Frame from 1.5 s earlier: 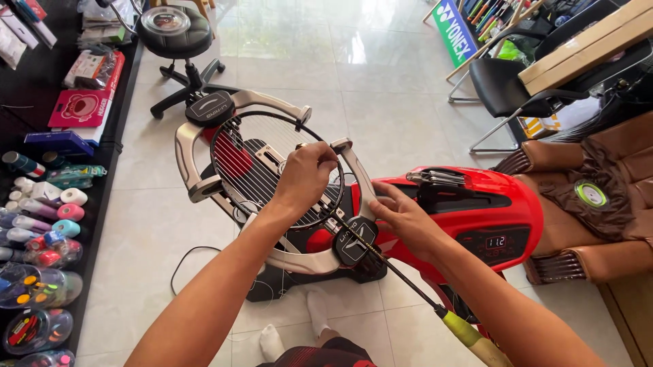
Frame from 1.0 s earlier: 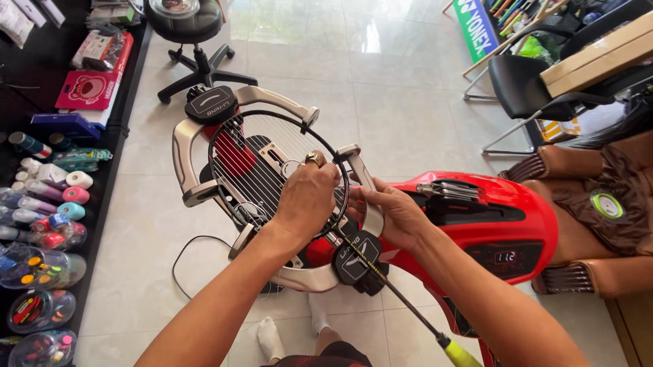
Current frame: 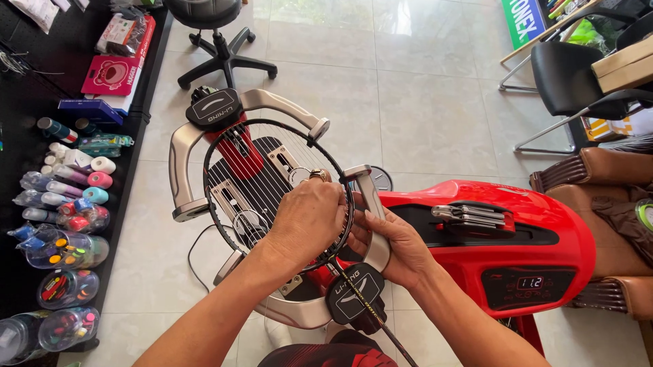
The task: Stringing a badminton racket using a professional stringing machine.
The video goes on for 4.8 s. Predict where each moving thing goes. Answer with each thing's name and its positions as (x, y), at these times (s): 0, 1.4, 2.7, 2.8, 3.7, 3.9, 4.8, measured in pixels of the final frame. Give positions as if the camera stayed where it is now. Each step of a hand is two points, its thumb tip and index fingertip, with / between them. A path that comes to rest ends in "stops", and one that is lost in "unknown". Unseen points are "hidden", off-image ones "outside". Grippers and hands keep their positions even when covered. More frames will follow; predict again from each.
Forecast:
thin white racket string: (345, 206) (343, 219) (343, 219) (343, 219) (348, 225) (356, 226) (361, 220)
left hand: (341, 203)/(336, 206) (326, 219)/(331, 218) (340, 217)/(334, 216) (339, 217)/(333, 216) (340, 218)/(342, 221) (329, 220)/(345, 208) (312, 324)/(310, 311)
right hand: (370, 212)/(354, 197) (354, 221)/(348, 205) (353, 223)/(352, 214) (353, 222)/(352, 213) (355, 224)/(347, 224) (365, 225)/(360, 227) (428, 219)/(421, 224)

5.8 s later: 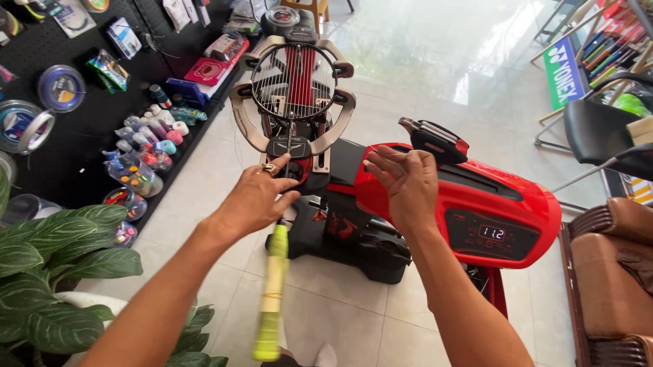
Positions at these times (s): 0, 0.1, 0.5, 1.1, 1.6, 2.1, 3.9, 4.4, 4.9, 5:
black badminton racket with yellow-green grip: (294, 86) (290, 88) (290, 89) (297, 89) (303, 98) (303, 106) stops
rotating racket mount with silver arms: (294, 104) (290, 109) (290, 106) (297, 103) (301, 109) (300, 121) stops
thin white racket string: (342, 138) (341, 140) (346, 157) (349, 172) (323, 169) (266, 112) (211, 93) (254, 133) (170, 112) (171, 111)
left hand: (294, 196)/(292, 188) (275, 198)/(277, 185) (249, 189)/(242, 163) (280, 142)/(277, 140) (275, 142)/(275, 134) (221, 92)/(221, 83) unknown
right hand: (411, 152)/(405, 154) (415, 151)/(410, 152) (407, 156)/(400, 160) (422, 189)/(415, 189) (392, 171)/(393, 165) (301, 152)/(306, 149) (281, 137)/(293, 139) (449, 325)/(452, 324) (466, 355)/(468, 348) (403, 274)/(407, 267)

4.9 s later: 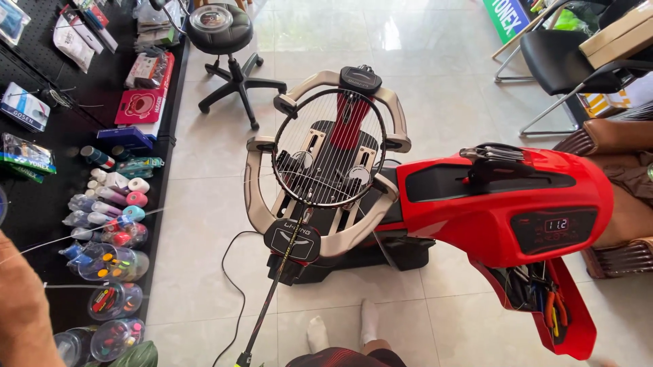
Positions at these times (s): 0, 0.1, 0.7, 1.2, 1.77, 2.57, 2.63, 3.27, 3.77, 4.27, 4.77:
black badminton racket with yellow-green grip: (329, 150) (329, 150) (332, 151) (323, 156) (323, 155) (326, 141) (328, 140) (314, 149) (313, 137) (325, 137) (324, 132)
rotating racket mount with silver arms: (326, 166) (326, 166) (332, 166) (322, 171) (320, 169) (322, 159) (323, 158) (307, 166) (312, 154) (327, 152) (325, 148)
thin white racket string: (163, 209) (164, 207) (365, 203) (458, 241) (403, 225) (455, 208) (458, 209) (471, 208) (476, 236) (397, 184) (465, 205)
left hand: (19, 248)/(23, 241) (34, 247)/(34, 248) (339, 203)/(329, 191) (339, 135)/(333, 129) (341, 128)/(335, 110) (341, 153)/(334, 156) (344, 158)/(333, 162) (343, 151)/(334, 150) (336, 124)/(326, 118) (335, 126)/(325, 110) (333, 125)/(326, 110)
right hand: (573, 331)/(569, 322) (506, 290)/(504, 280) (373, 209)/(381, 211) (537, 273)/(537, 275) (450, 221)/(448, 209) (528, 233)/(528, 234) (534, 232)/(535, 235) (589, 229)/(591, 232) (571, 219)/(566, 210) (407, 184)/(414, 188) (548, 228)/(553, 232)

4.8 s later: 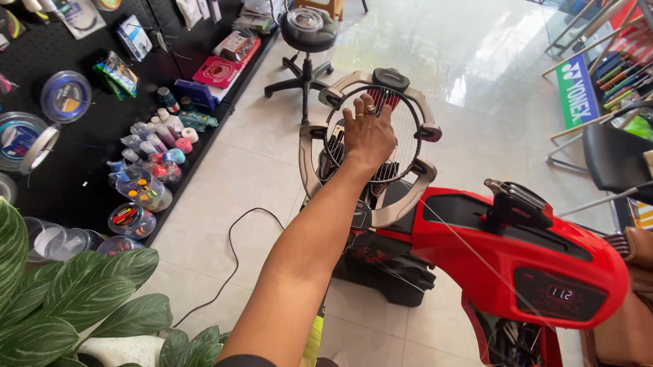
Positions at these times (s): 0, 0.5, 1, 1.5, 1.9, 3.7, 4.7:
black badminton racket with yellow-green grip: (372, 138) (377, 134) (373, 132) (375, 141) (381, 141) (385, 146) (379, 146)
thin white racket string: (480, 260) (422, 209) (393, 205) (410, 250) (444, 261) hidden (362, 225)
left hand: (384, 124)/(383, 112) (391, 120)/(390, 112) (390, 120)/(387, 116) (395, 143)/(386, 137) (369, 202)/(371, 176) (318, 184)/(348, 167) (359, 222)/(369, 224)
right hand: (558, 315)/(563, 322) (452, 214)/(458, 204) (399, 198)/(395, 206) (422, 283)/(419, 289) (502, 337)/(505, 341) unknown

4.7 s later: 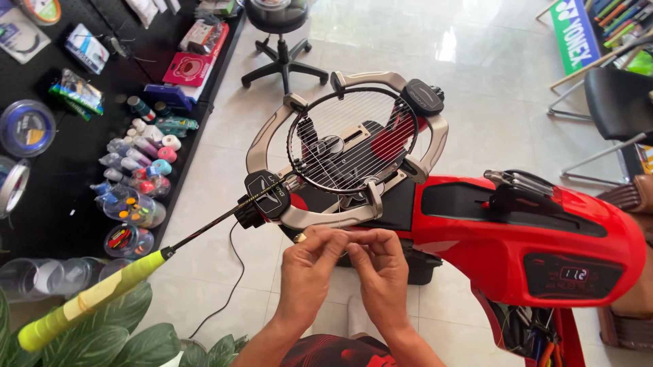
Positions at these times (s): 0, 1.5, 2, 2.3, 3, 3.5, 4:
thin white racket string: (347, 234) (343, 196) stops
left hand: (340, 237)/(352, 236) (344, 202)/(342, 204) (343, 200)/(342, 203) (343, 199)/(342, 202) (343, 197)/(342, 202) (345, 198)/(343, 200) (348, 196)/(345, 198)
right hand: (358, 246)/(366, 239) (349, 216)/(340, 185) stops

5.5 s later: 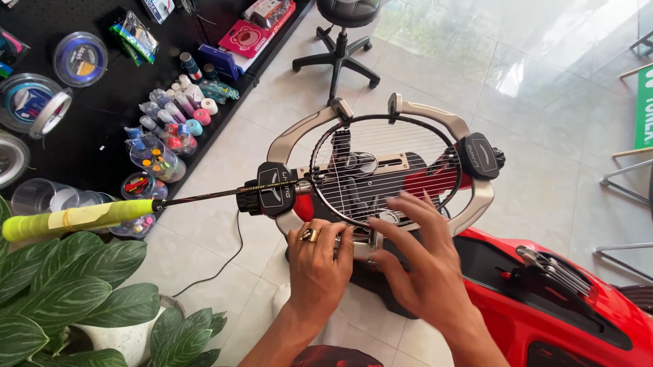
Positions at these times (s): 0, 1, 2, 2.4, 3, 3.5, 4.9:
thin white racket string: (352, 230) (351, 232) (350, 226) (349, 230) (349, 228) (356, 219) (349, 181)
left hand: (351, 231)/(344, 228) (347, 232)/(342, 231) (348, 227)/(342, 228) (354, 235)/(346, 232) (353, 239)/(347, 237) (341, 222)/(356, 209) (373, 94)/(366, 101)
right hand: (381, 249)/(381, 225) (354, 240)/(348, 219) (354, 251)/(353, 225) (355, 262)/(346, 247) (342, 253)/(352, 219) (339, 262)/(355, 223) (334, 282)/(346, 228)

